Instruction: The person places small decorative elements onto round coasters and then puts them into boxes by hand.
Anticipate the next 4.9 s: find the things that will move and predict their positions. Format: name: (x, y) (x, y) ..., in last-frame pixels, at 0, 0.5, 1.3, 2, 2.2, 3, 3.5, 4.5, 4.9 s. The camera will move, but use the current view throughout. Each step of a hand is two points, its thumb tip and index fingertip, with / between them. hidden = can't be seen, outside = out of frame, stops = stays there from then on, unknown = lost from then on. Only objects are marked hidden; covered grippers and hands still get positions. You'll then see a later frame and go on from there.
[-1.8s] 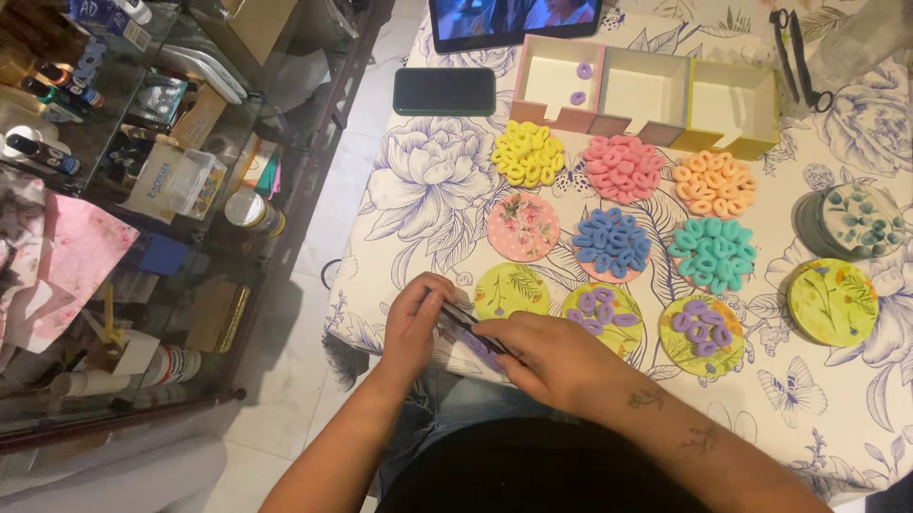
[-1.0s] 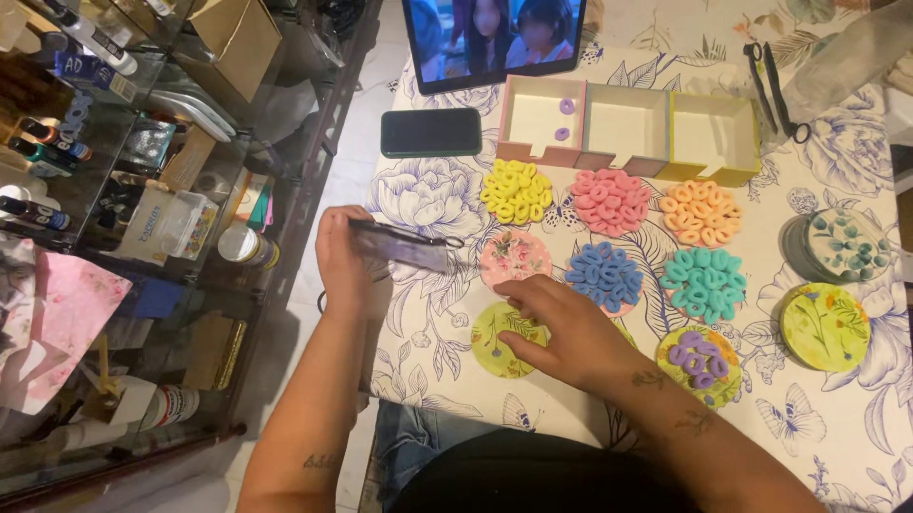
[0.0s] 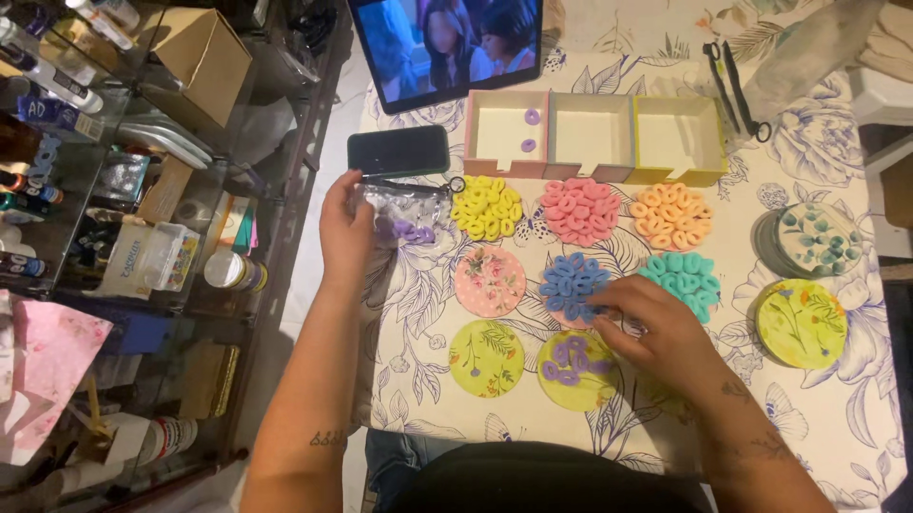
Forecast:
clear pouch with black zipper: (785, 68) (785, 68) (848, 98) (604, 380) (596, 387) (563, 384) (539, 376) (502, 376) (509, 402)
left hand: (364, 209)/(360, 174) (441, 204)/(451, 186) (720, 298)/(740, 275) (589, 366)/(596, 356) (580, 371)/(586, 367) (521, 346)/(527, 342) (477, 332)/(479, 330) (450, 361)/(466, 325) (470, 367)/(471, 362)
right hand: (597, 319)/(589, 300) (745, 201)/(749, 173) (823, 191)/(835, 187) (621, 362)/(632, 366) (618, 378)/(634, 387) (639, 409)/(665, 414) (626, 412)/(661, 421) (566, 423)/(577, 425) (567, 443)/(577, 446)

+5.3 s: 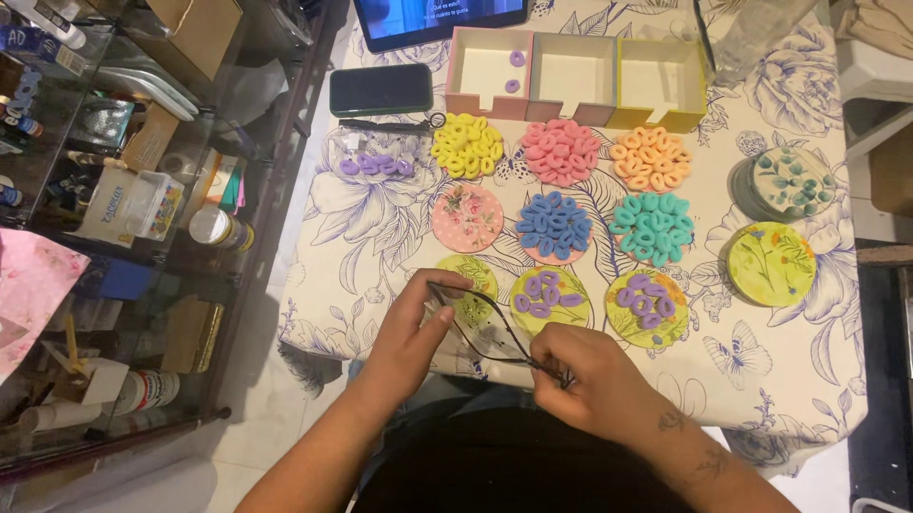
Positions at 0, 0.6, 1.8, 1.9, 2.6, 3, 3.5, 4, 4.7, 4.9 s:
clear pouch with black zipper: (485, 328) (489, 330) (513, 317) (515, 319) (506, 324) (510, 319) (504, 301) (498, 302) (505, 327) (510, 330)
left hand: (450, 305)/(466, 285) (450, 293)/(476, 285) (526, 368)/(496, 270) (524, 363)/(498, 273) (522, 355)/(517, 297) (528, 362)/(497, 287) (534, 362)/(474, 263) (534, 369)/(474, 264) (456, 292)/(459, 285) (460, 299)/(462, 296)
right hand: (541, 371)/(546, 369) (538, 377)/(518, 366) (512, 366)/(524, 312) (513, 359)/(522, 302) (502, 367)/(470, 294) (508, 387)/(500, 338) (526, 363)/(525, 338) (535, 372)/(523, 349) (565, 376)/(553, 361) (573, 373)/(561, 361)

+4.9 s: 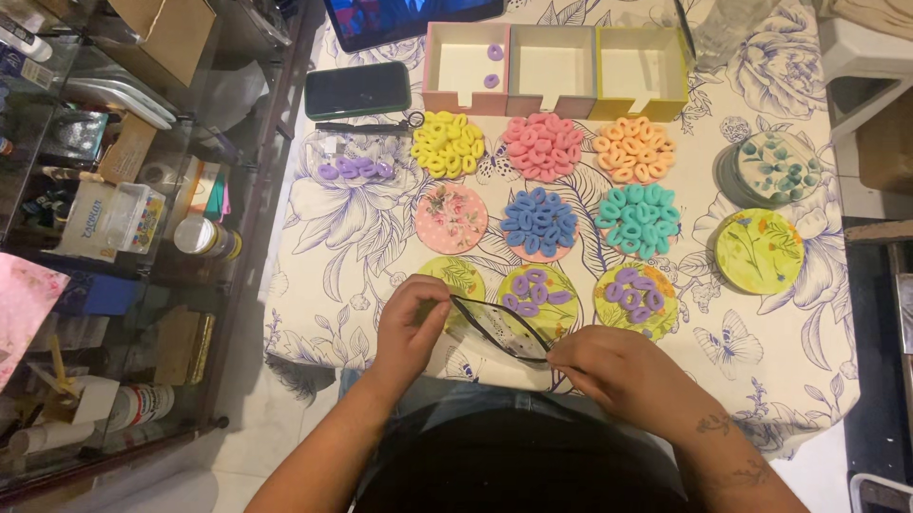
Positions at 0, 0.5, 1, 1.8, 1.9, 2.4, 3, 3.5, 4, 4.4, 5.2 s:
clear pouch with black zipper: (498, 332) (510, 337) (515, 344) (518, 356) (518, 357) (506, 355) (505, 350) (519, 357) (518, 357) (505, 352) (518, 356)
purple hair tie: (558, 296) (558, 296) (558, 296) (558, 299) (560, 298) (541, 355) (545, 353) (547, 352) (547, 350) hidden hidden
purple hair tie: (538, 292) (538, 292) (538, 292) (538, 292) (538, 292) (538, 292) (538, 292) (538, 292) (555, 304) (527, 345) hidden
left hand: (446, 302)/(448, 299) (452, 311)/(454, 310) (458, 319)/(463, 319) (463, 327)/(465, 327) stops
right hand: (563, 373)/(550, 361) (574, 366)/(567, 359) (575, 370)/(574, 362) (563, 306)/(566, 295) (560, 304)/(563, 293) (544, 365)/(540, 354) (542, 347)/(545, 345) (565, 304)/(559, 304) (561, 311)/(564, 306) (537, 350)/(540, 350) (534, 319)/(535, 310)

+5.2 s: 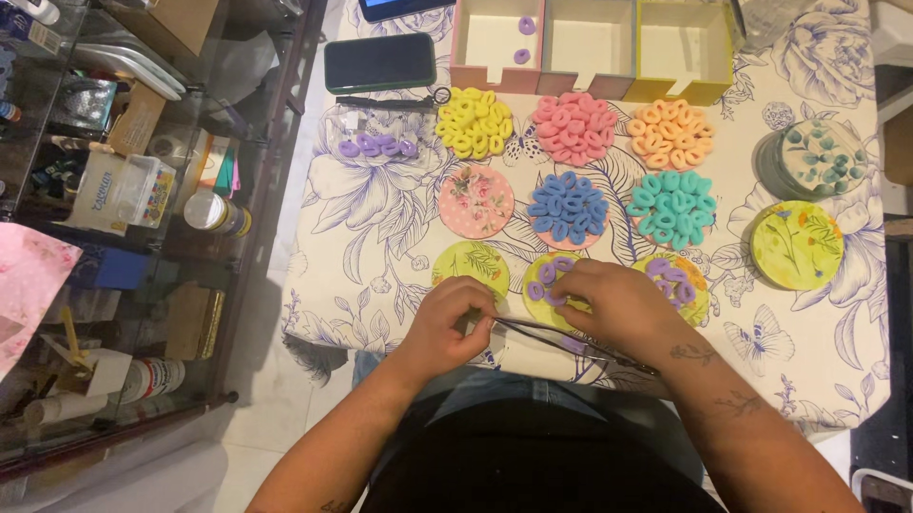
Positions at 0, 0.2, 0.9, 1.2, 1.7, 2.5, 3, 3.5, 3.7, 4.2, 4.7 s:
clear pouch with black zipper: (546, 348) (546, 347) (534, 344) (548, 346) (547, 346) (531, 336) (539, 341) (549, 351) (549, 350) (549, 347) (529, 336)
purple hair tie: (564, 264) (564, 264) (564, 264) (561, 263) (570, 269) (558, 332) hidden hidden hidden hidden hidden
purple hair tie: (546, 274) (546, 274) (546, 274) (546, 274) (546, 274) (546, 274) (546, 274) (547, 275) (550, 279) (572, 332) (553, 333)
right hand: (559, 310)/(561, 301) (577, 315)/(580, 310) (567, 339)/(569, 327) (578, 270)/(568, 263) (575, 277)/(575, 273) (570, 340)/(571, 336) (575, 333)/(581, 331) (561, 290)/(548, 277) (556, 288)/(552, 279) (580, 344)/(584, 345) (566, 345)/(569, 337)

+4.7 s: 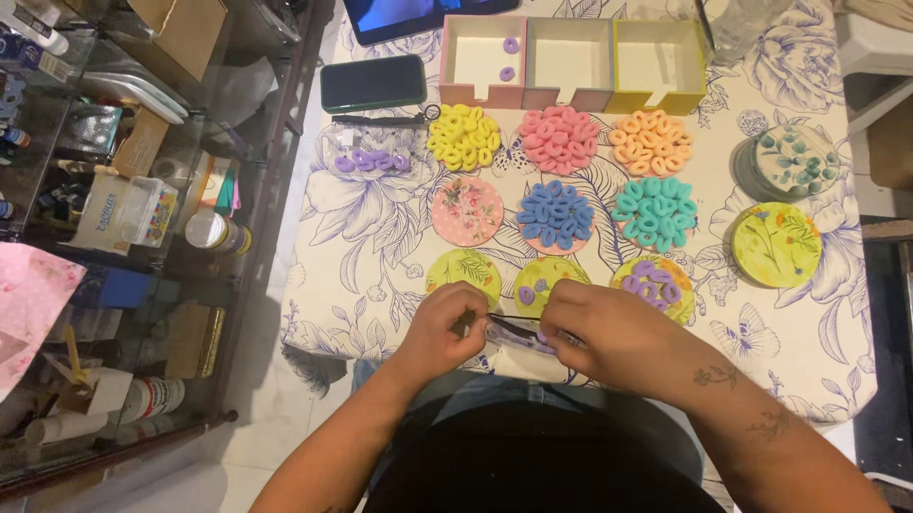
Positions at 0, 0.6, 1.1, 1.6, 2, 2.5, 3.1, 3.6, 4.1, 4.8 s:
clear pouch with black zipper: (519, 339) (522, 346) (531, 354) (533, 355) (528, 348) (522, 346) (519, 346) (527, 344) (523, 343) (536, 349)
purple hair tie: (525, 295) (525, 295) (525, 295) (528, 292) (545, 340) hidden hidden hidden hidden hidden
left hand: (488, 319)/(484, 320) (489, 319)/(483, 324) (487, 320)/(481, 323) (487, 319)/(481, 323) (486, 313)/(479, 316) (486, 313)/(480, 316) (494, 320)/(487, 323) (501, 316)/(494, 319) (478, 317)/(478, 317) (524, 357)/(522, 330)
right hand: (555, 346)/(557, 338) (555, 345)/(553, 345) (556, 285)/(549, 276) (535, 296)/(538, 293) (557, 346)/(562, 343) (562, 356)/(576, 359) (539, 342)/(544, 340) (537, 339)/(543, 342) (559, 368)/(575, 360) (577, 370)/(569, 360)

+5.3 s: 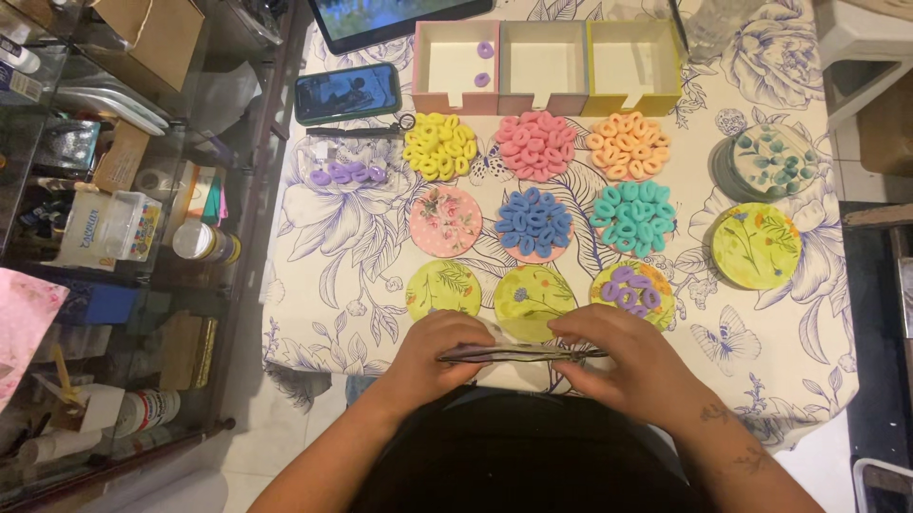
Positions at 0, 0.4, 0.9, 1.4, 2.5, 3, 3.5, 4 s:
clear pouch with black zipper: (511, 353) (500, 348) (501, 345) (496, 348) (525, 351) (528, 352) (513, 346) (346, 241)
left hand: (490, 355)/(493, 344) (486, 348)/(486, 342) (482, 343)/(482, 338) (452, 317)/(459, 294) (527, 355)/(521, 344) (535, 354)/(527, 343) (527, 373)/(538, 314) (323, 240)/(309, 208)
right hand: (556, 367)/(553, 328) (544, 351)/(541, 341) (529, 347)/(524, 341) (543, 348)/(536, 342) (544, 351)/(536, 339) (541, 356)/(541, 344) (515, 347)/(511, 337) (396, 240)/(396, 216)

